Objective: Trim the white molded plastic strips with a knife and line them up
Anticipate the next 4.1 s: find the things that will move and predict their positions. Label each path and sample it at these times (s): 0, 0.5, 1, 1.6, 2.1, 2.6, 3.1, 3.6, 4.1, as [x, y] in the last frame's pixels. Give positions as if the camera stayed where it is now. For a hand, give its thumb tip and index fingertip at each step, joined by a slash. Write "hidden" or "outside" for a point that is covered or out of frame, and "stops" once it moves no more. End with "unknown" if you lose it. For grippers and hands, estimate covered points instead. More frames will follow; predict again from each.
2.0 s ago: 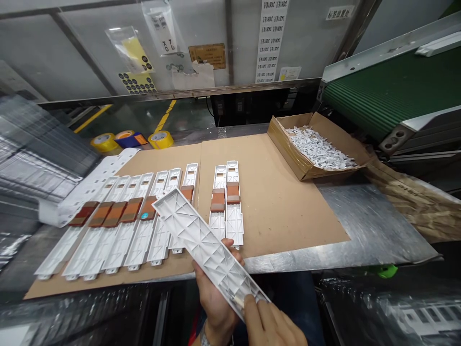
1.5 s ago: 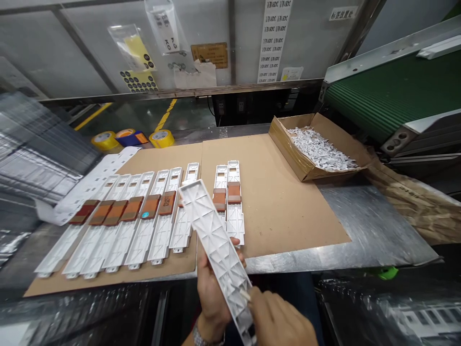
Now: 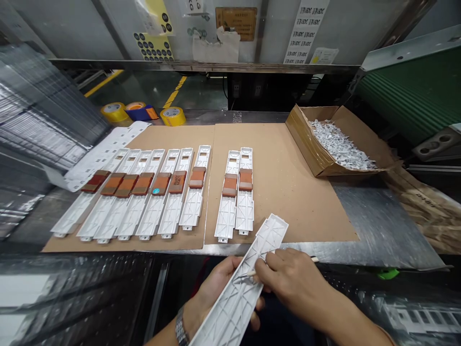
white ribbed plastic strip: [240, 287] [238, 286] [236, 283] [222, 253] [174, 254] [191, 204] [217, 201] [218, 201] [225, 209]
cream-handled craft knife: [256, 276] [255, 274] [253, 274] [301, 210] stops
orange-brown rectangular block: [230, 185] [230, 185] [230, 185] [230, 185] [230, 185] [230, 185] [230, 184] [235, 178] [226, 203]
left hand: [251, 260]/[263, 277] [248, 259]/[262, 275] [245, 257]/[259, 272] [219, 231]/[246, 257] [175, 209]/[207, 218] [187, 208]/[203, 206] [212, 190]/[229, 197] [212, 195]/[229, 204] [217, 199]/[222, 194]
right hand: [264, 270]/[264, 276] [262, 270]/[263, 275] [258, 262]/[259, 269] [299, 207]/[296, 200] [242, 230]/[229, 206] [224, 219]/[215, 206] [229, 194]/[230, 181] [232, 183]/[237, 180] [235, 219]/[217, 183]

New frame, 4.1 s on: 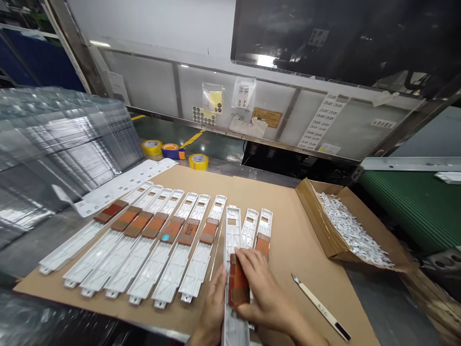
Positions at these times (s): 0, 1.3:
white ribbed plastic strip: [234, 284] [211, 259]
orange-brown rectangular block: [239, 280] [219, 236]
white ribbed plastic strip: [247, 240] [244, 268]
left hand: [228, 269]/[231, 261] [220, 231]/[216, 222]
right hand: [247, 305]/[234, 252] [226, 312]/[225, 313]

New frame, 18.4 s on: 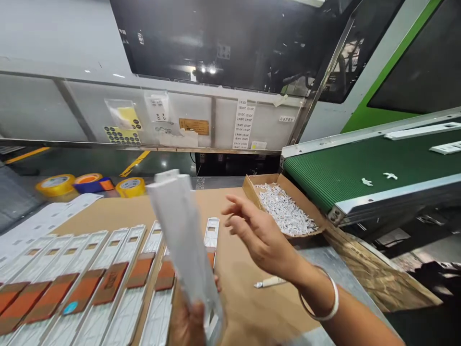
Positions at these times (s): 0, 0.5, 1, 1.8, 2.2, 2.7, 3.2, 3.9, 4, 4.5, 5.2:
cream-handled craft knife: [274, 282] [273, 280] outside outside outside outside outside outside outside outside outside
white plastic strip with recessed groove: [189, 255] [115, 320] [115, 334] [130, 336] [133, 336] [128, 332] outside outside outside outside outside
left hand: [198, 298]/[203, 281] [102, 314]/[122, 291] [100, 326]/[123, 295] [114, 327]/[138, 300] [116, 326]/[142, 298] [138, 336]/[151, 308] outside/[120, 342] outside/[121, 344] outside/[121, 345] outside/[126, 340] outside/[136, 335]
right hand: [234, 218]/[226, 198] [274, 280]/[265, 277] outside outside outside outside outside outside outside outside outside

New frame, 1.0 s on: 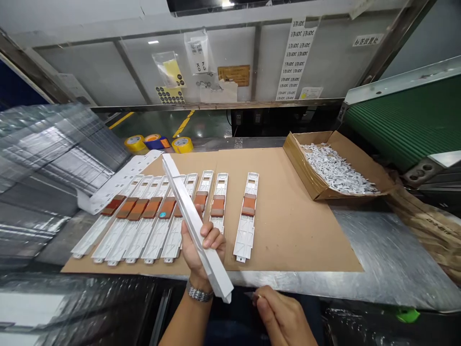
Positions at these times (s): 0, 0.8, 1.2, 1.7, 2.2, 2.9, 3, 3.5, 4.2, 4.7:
cream-handled craft knife: [255, 299] [250, 302] [249, 306] [281, 293] [275, 278] [272, 276] [272, 276] [279, 273] [292, 278] [333, 287]
white plastic strip with recessed groove: [197, 227] [206, 231] [207, 231] [205, 226] [183, 228] [184, 228] [183, 229] [187, 231] [200, 231] [197, 263]
left hand: [187, 221]/[198, 206] [195, 224]/[208, 211] [196, 224]/[210, 211] [212, 229]/[216, 219] [221, 241]/[201, 231] [222, 240]/[202, 232] [222, 240]/[202, 232] [218, 240]/[204, 231] [221, 245]/[209, 230] [196, 247]/[212, 242]
right hand: [258, 302]/[257, 317] [252, 302]/[259, 325] [250, 304]/[262, 328] [282, 297]/[269, 278] [277, 291]/[275, 268] [276, 290]/[272, 266] [275, 290]/[272, 266] [281, 286]/[277, 262] [295, 290]/[287, 264] [307, 283]/[305, 279]

